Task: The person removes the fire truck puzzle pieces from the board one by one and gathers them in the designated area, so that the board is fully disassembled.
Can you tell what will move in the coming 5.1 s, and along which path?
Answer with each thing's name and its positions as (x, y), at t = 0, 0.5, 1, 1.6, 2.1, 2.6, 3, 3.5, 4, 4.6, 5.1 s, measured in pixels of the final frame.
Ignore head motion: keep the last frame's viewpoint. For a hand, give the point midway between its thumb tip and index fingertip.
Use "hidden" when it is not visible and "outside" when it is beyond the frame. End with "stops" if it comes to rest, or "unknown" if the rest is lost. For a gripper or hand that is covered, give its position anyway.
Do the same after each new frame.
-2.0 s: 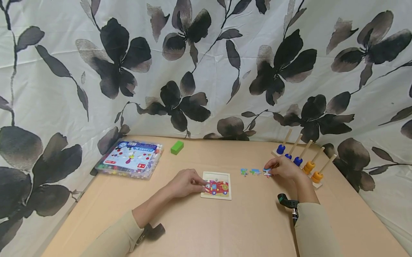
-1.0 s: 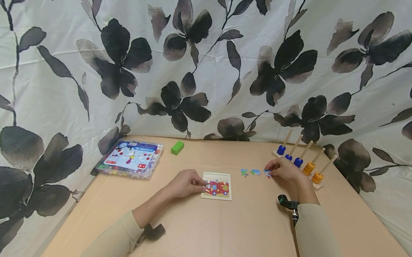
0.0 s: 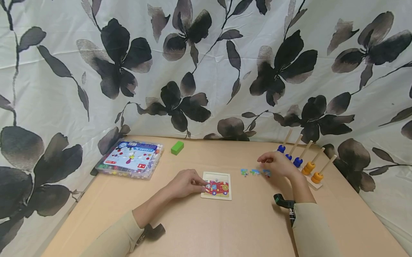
right hand: (260, 164) (248, 161) (237, 164) (228, 169) (220, 174) (212, 179) (209, 184) stops

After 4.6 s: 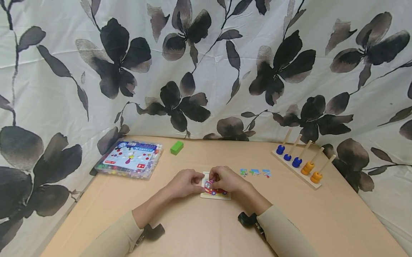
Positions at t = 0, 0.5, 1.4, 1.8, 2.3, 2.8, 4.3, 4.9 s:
white and red puzzle piece: (209, 184) (208, 184) (209, 181) (212, 179) (217, 177) (224, 175) (244, 180) (246, 182)
right hand: (208, 185) (209, 184) (211, 181) (214, 178) (220, 176) (226, 174) (247, 178) (247, 181)

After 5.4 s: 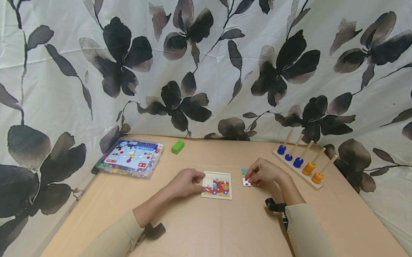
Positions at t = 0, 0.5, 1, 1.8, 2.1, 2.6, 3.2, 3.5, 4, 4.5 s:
right hand: (247, 182) (247, 182) (248, 183) (246, 178) (243, 174) (236, 169) (227, 172) (222, 175) (218, 179) (215, 182)

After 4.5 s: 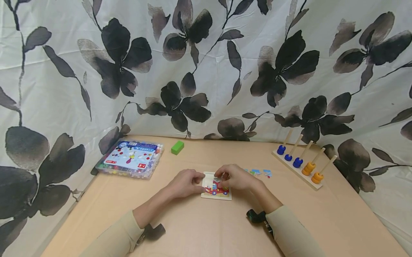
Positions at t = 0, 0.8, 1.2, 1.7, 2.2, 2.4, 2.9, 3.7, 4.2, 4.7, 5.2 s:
blue and red puzzle piece: (216, 186) (216, 185) (216, 186) (216, 185) (217, 185) (217, 185) (217, 184) (219, 183) (224, 180) (230, 177) (238, 175)
right hand: (215, 183) (214, 186) (214, 186) (214, 186) (214, 186) (214, 186) (215, 183) (217, 180) (223, 175) (229, 173) (237, 170)

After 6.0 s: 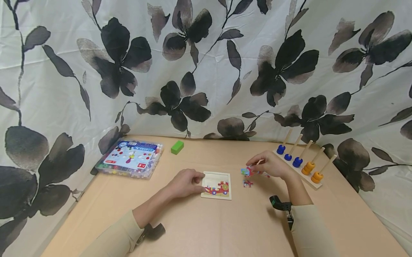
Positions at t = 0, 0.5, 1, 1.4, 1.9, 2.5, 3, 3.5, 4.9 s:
blue and red puzzle piece: (248, 172) (252, 174) (256, 178) (259, 181) (259, 183) stops
right hand: (248, 168) (253, 170) (257, 173) (257, 177) (258, 179) (256, 181) (257, 181) (256, 181) (242, 169)

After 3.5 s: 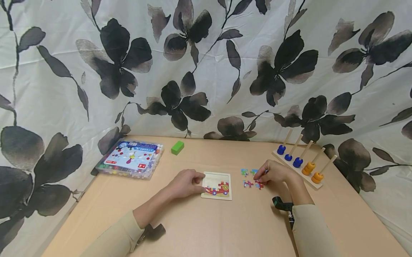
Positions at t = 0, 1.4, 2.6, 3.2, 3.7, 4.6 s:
right hand: (256, 182) (242, 169) (228, 177) (225, 180) (222, 183) (221, 187)

